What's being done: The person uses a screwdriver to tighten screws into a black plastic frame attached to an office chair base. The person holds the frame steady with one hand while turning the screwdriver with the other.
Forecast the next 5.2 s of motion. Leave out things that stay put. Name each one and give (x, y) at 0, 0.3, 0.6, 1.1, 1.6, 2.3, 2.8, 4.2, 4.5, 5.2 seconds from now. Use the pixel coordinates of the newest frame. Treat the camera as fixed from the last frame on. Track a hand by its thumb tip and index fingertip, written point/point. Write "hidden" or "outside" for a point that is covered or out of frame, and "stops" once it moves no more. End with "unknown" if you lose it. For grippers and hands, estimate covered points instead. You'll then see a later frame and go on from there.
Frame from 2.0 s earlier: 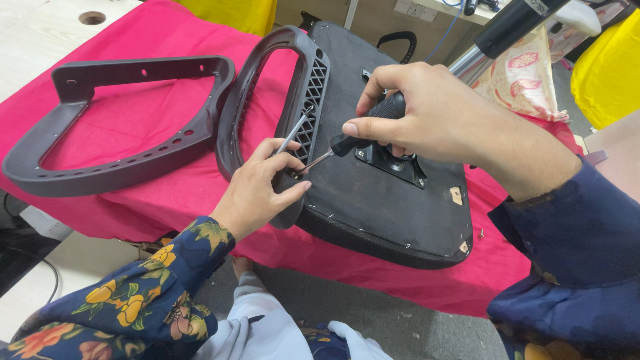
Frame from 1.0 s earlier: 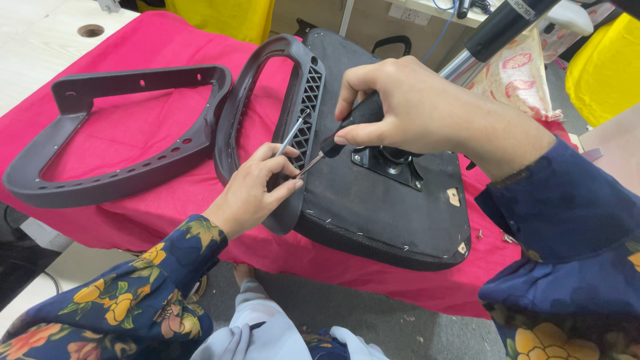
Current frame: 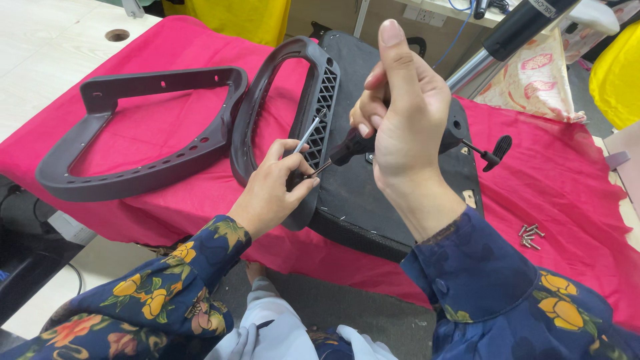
black-handled screwdriver: (352, 145) (359, 135) (361, 126) (371, 145) (369, 139) (367, 137) (362, 150) (366, 137) (362, 138) (362, 156)
silver screwdriver shaft bit: (306, 137) (309, 135) (307, 133) (279, 136) (280, 136) (280, 137) (281, 137) (274, 134) stops
left hand: (314, 182)/(307, 175) (314, 182)/(307, 175) (312, 181)/(308, 173) (315, 199)/(290, 150) (313, 197)/(290, 151) (314, 195)/(290, 151) (313, 199)/(289, 155) stops
right hand: (402, 37)/(382, 91) (384, 29)/(390, 81) (340, 62)/(360, 78) (374, 150)/(372, 132) (377, 154)/(366, 127) (364, 145)/(366, 131) (366, 166)/(355, 149) (365, 139)/(365, 135) (364, 142)/(365, 134) (370, 177)/(355, 157)

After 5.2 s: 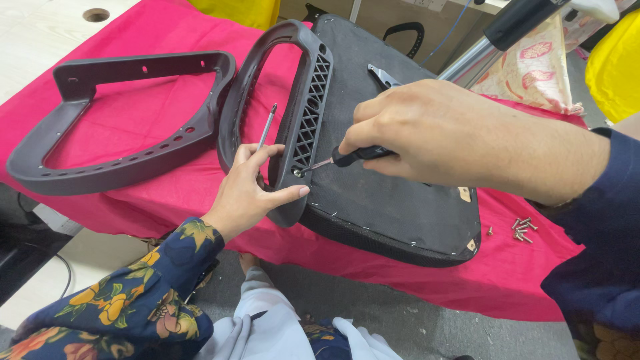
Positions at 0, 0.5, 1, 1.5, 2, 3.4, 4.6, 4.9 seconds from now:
black-handled screwdriver: (358, 153) (361, 140) (353, 144) (354, 135) (357, 137) (362, 145) (358, 135) (352, 151)
left hand: (303, 194)/(281, 149) (303, 195)/(280, 149) (304, 196)/(281, 149) (305, 192)/(283, 148) (304, 178)/(280, 150) (303, 191)/(278, 148) (305, 179)/(279, 151) (307, 184)/(279, 152)
right hand: (367, 176)/(352, 154) (357, 139)/(354, 135) (353, 162)/(343, 140) (349, 146)/(347, 128) (356, 145)/(359, 131) (371, 136)/(371, 133) (357, 137)/(355, 132) (355, 170)/(342, 153)

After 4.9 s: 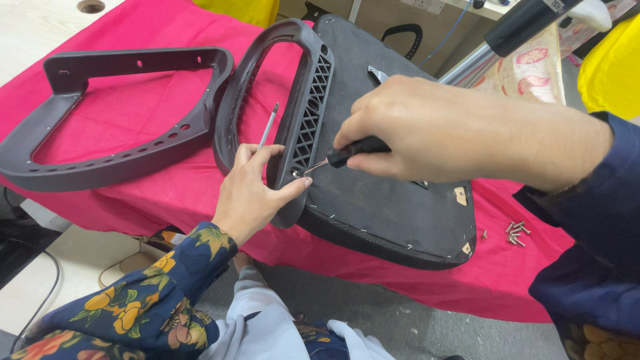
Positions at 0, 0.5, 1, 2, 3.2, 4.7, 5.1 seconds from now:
black-handled screwdriver: (354, 150) (362, 158) (363, 138) (360, 133) (357, 141) (362, 158) (356, 133)
right hand: (357, 169)/(343, 152) (372, 173)/(365, 157) (361, 143)/(360, 139) (351, 136)/(361, 132) (358, 133)/(345, 119) (355, 187)/(345, 158) (364, 137)/(356, 120)

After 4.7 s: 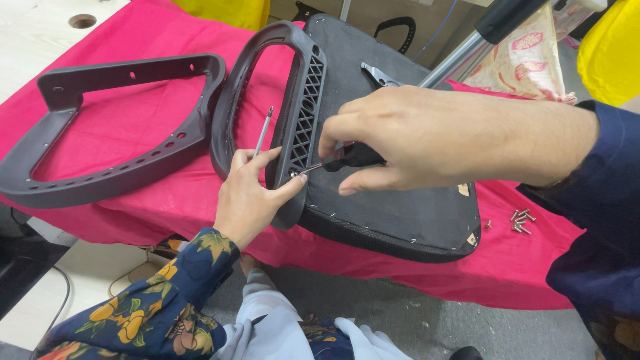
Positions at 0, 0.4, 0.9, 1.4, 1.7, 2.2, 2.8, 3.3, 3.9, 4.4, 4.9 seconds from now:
black-handled screwdriver: (356, 155) (349, 130) (344, 137) (348, 137) (357, 138) (355, 141) (345, 136) (348, 148) (355, 144) (363, 132) (359, 128)
silver screwdriver shaft bit: (264, 132) (264, 132) (264, 133) (264, 132) (263, 132) (262, 132) (263, 131) (263, 133) (259, 131) (283, 131) (285, 133)
left hand: (303, 181)/(276, 150) (302, 181)/(275, 149) (302, 183)/(275, 151) (302, 182)/(275, 152) (299, 178)/(275, 152) (303, 181)/(275, 153) (301, 180)/(275, 151) (300, 181)/(275, 153) (300, 180)/(274, 151) (300, 189)/(296, 167) (300, 183)/(296, 168)
right hand: (350, 185)/(339, 156) (357, 134)/(349, 117) (344, 151)/(345, 130) (359, 151)/(354, 134) (357, 152)/(359, 131) (358, 144)/(369, 129) (339, 145)/(350, 123) (353, 167)/(347, 147) (356, 157)/(351, 137) (377, 150)/(364, 117) (376, 144)/(359, 130)

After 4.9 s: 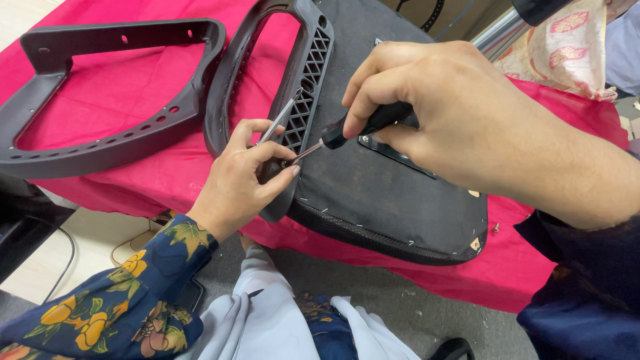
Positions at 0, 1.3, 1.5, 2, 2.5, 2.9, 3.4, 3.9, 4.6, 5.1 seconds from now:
black-handled screwdriver: (357, 123) (328, 122) (314, 124) (326, 117) (351, 114) (357, 142) (340, 142) (349, 141) (347, 132) (345, 129)
silver screwdriver shaft bit: (280, 118) (295, 126) (292, 134) (292, 127) (289, 117) stops
left hand: (293, 174)/(290, 157) (295, 176)/(288, 169) (294, 179)/(287, 172) (294, 183)/(287, 172) (304, 188)/(293, 156) (307, 198)/(292, 133) (304, 195)/(294, 135) (302, 190)/(292, 135) (299, 177)/(289, 143) (296, 173)/(289, 143)
right hand: (375, 144)/(356, 127) outside/(329, 23) outside/(294, 30) (329, 4)/(307, 42) (340, 119)/(348, 88) (359, 168)/(357, 136) (349, 166)/(336, 142) (357, 166)/(345, 138) (351, 149)/(344, 127) (354, 147)/(347, 123)

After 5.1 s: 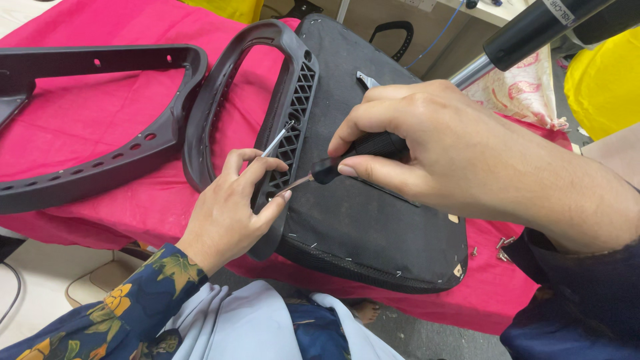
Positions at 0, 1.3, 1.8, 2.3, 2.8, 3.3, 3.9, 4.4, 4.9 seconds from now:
black-handled screwdriver: (345, 160) (342, 152) (338, 154) (339, 156) (349, 159) (333, 189) (353, 172) (333, 142) (356, 168)
left hand: (288, 200)/(280, 169) (288, 201)/(280, 171) (285, 201)/(278, 173) (287, 202)/(280, 175) (292, 205)/(283, 175) (295, 224)/(285, 179) (290, 204)/(285, 193) (289, 209)/(283, 193) (288, 206)/(275, 194)
right hand: (355, 178)/(346, 154) (342, 165)/(329, 142) (341, 180)/(326, 156) (344, 179)/(334, 145) (349, 181)/(347, 148) (357, 220)/(341, 192) (440, 58)/(396, 128) (340, 27)/(358, 85) (383, 132)/(398, 125)

